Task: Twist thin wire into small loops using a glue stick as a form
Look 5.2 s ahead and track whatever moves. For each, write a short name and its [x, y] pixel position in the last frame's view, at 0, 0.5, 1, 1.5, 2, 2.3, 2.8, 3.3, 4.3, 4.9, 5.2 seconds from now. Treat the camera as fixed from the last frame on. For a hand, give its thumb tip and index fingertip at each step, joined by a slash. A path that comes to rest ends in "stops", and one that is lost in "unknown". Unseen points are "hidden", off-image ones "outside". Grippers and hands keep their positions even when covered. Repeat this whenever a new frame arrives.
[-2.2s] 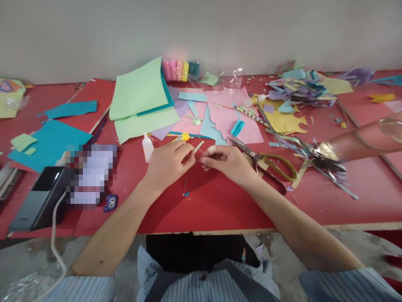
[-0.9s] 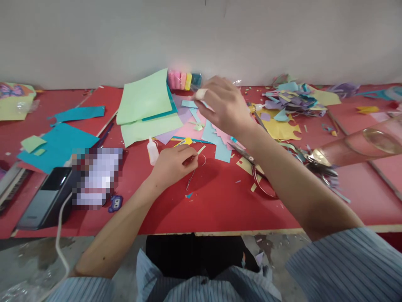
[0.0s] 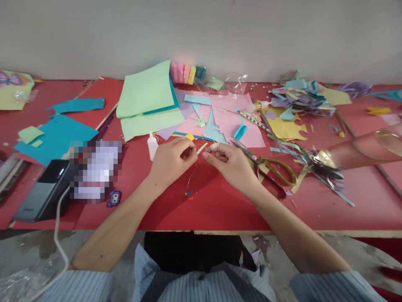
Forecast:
thin silver wire: [202, 154] [210, 147] [208, 147] [207, 147] [206, 149] [205, 149] [203, 153] stops
left hand: [192, 149]/[192, 155] [209, 152]/[206, 153] [206, 148]/[204, 150] [206, 147]/[205, 151] [204, 144]/[203, 148] [205, 144]/[203, 147] [201, 145]/[201, 151] [201, 144]/[202, 148] [204, 146]/[201, 148] stops
right hand: [204, 153]/[209, 159] [211, 145]/[215, 149] [210, 145]/[219, 153] [209, 146]/[216, 152] [205, 148]/[211, 153] [205, 148]/[211, 153] [202, 153]/[207, 159] [209, 148]/[215, 155] [207, 149]/[211, 158] [205, 153]/[206, 159] [204, 153]/[210, 161]

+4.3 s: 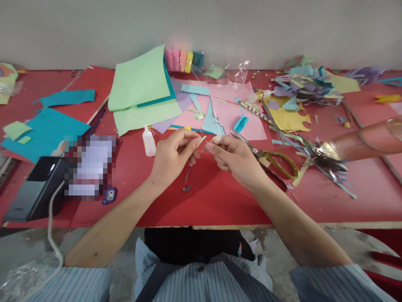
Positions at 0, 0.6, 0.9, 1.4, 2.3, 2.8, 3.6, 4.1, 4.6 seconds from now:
thin silver wire: [204, 146] [203, 147] [204, 147] [204, 147] [206, 149] [208, 152] [208, 158] [208, 157] [210, 150]
left hand: [202, 139]/[198, 141] [203, 139]/[199, 141] [202, 138]/[201, 142] [203, 140]/[203, 139] [199, 138]/[200, 149] [202, 146]/[199, 155] [203, 156]/[197, 163] [202, 155]/[198, 162] [200, 146]/[196, 154]
right hand: [205, 142]/[210, 152] [203, 147]/[204, 153] [202, 147]/[208, 155] [204, 145]/[208, 155] [206, 152]/[211, 159] [208, 155]/[210, 160] [206, 165]/[211, 167] [206, 163]/[210, 165] [208, 151]/[211, 156]

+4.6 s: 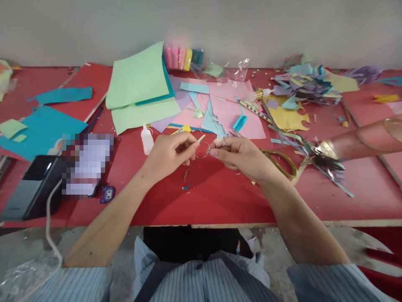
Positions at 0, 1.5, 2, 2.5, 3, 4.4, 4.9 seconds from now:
left hand: [198, 145]/[195, 153] [204, 152]/[202, 154] [204, 151]/[206, 150] [204, 152]/[203, 154] [205, 150]/[201, 155] [198, 149]/[196, 155] [196, 146]/[194, 153]

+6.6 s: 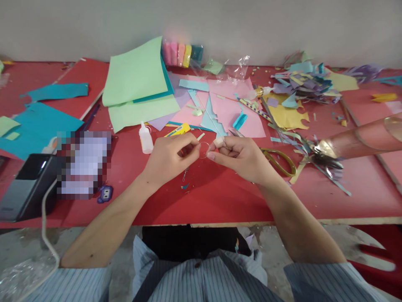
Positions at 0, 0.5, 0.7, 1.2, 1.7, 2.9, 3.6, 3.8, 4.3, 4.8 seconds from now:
left hand: [196, 147]/[196, 152] [192, 144]/[192, 151] [196, 144]/[195, 150] [199, 142]/[194, 155] [205, 147]/[201, 150] [202, 144]/[198, 158] [205, 148]/[199, 161] [206, 149]/[199, 162] [208, 154]/[199, 163] [204, 149]/[198, 155]

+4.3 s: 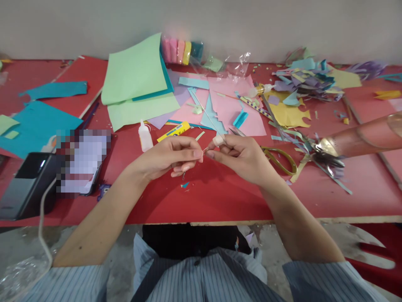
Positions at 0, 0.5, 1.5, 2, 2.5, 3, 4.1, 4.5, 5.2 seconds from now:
thin silver wire: [205, 150] [207, 147] [205, 149] [203, 136] [199, 128] [214, 120] [200, 139] stops
left hand: [207, 152]/[199, 162] [204, 147]/[198, 153] [194, 141]/[195, 145] [190, 138]/[189, 147] [180, 127]/[180, 134] [180, 128]/[181, 135] [190, 137]/[188, 146] [192, 140]/[191, 150] [194, 139]/[191, 150]
right hand: [207, 153]/[209, 154] [207, 150]/[212, 152] [209, 148]/[211, 150] [214, 138]/[204, 136] [218, 143]/[207, 142] [250, 134]/[232, 114] [209, 145]/[204, 141] stops

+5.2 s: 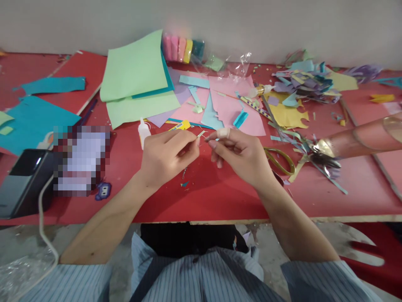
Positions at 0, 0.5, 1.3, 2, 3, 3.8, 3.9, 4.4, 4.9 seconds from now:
thin silver wire: [203, 138] [205, 136] [207, 143] [208, 140] [207, 147] [208, 149] [209, 148] [209, 146] [204, 149]
left hand: [195, 138]/[192, 149] [195, 137]/[193, 148] [200, 145]/[198, 154] [203, 145]/[206, 151] [200, 138]/[199, 148] stops
right hand: [210, 143]/[205, 143] [210, 142]/[208, 145] [211, 146]/[210, 149] [211, 142]/[212, 148] [213, 147]/[212, 151] [213, 154]/[212, 150] [213, 153]/[212, 150] [212, 153]/[210, 142] [210, 160]/[212, 156]

